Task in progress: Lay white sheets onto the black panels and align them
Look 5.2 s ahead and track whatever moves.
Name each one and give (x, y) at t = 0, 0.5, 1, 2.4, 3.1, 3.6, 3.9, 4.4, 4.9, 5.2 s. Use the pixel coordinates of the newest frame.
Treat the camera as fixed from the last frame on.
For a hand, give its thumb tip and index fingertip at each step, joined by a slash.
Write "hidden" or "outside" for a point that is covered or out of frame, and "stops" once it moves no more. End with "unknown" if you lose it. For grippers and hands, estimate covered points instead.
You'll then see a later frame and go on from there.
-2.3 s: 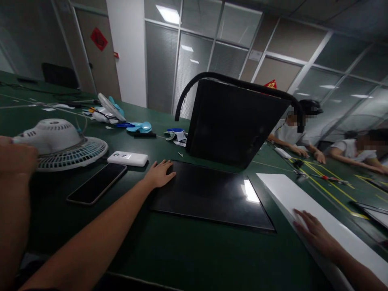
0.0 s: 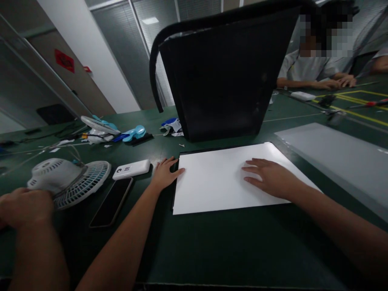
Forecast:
translucent film sheet: (346, 160) (346, 160) outside hidden (279, 172) (245, 176) (236, 175) stops
translucent film sheet: hidden hidden hidden (375, 166) (375, 166) (375, 166) (375, 166) (375, 166) (376, 167) (370, 80)
right hand: (243, 179)/(240, 170) (247, 171)/(247, 162) (288, 156)/(297, 155) unknown

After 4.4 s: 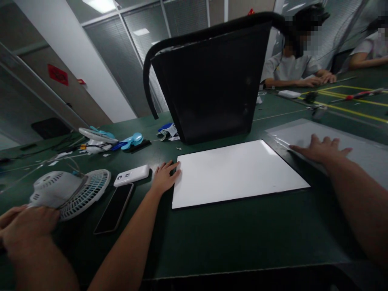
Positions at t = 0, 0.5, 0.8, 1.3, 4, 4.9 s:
translucent film sheet: (339, 152) (339, 152) (310, 87) (236, 170) (231, 171) hidden
translucent film sheet: hidden hidden (342, 158) (342, 158) (342, 158) (245, 168)
right hand: (292, 140)/(313, 137) (302, 140)/(312, 136) (312, 120)/(338, 101) (230, 190)/(222, 172) (287, 147)/(305, 146) (231, 180)/(227, 160)

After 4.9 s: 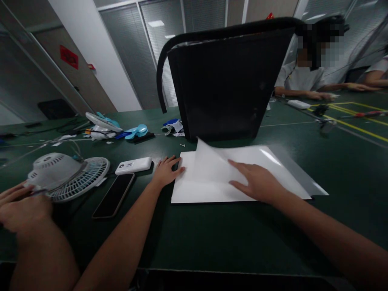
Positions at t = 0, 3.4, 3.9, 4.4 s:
translucent film sheet: (249, 172) (232, 177) stops
right hand: (233, 182)/(231, 162) (262, 159)/(268, 152) (251, 148)/(253, 144) (246, 151)/(248, 148)

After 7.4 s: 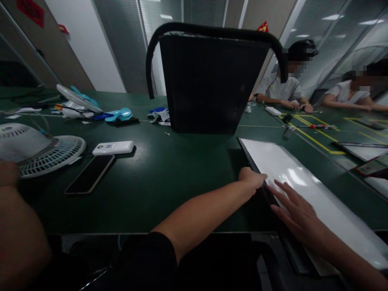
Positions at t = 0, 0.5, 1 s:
black flat panel: (267, 194) (271, 211) (200, 188)
translucent film sheet: (306, 194) (315, 188) (298, 173)
right hand: (275, 208)/(268, 188) (282, 197)/(273, 183) unknown

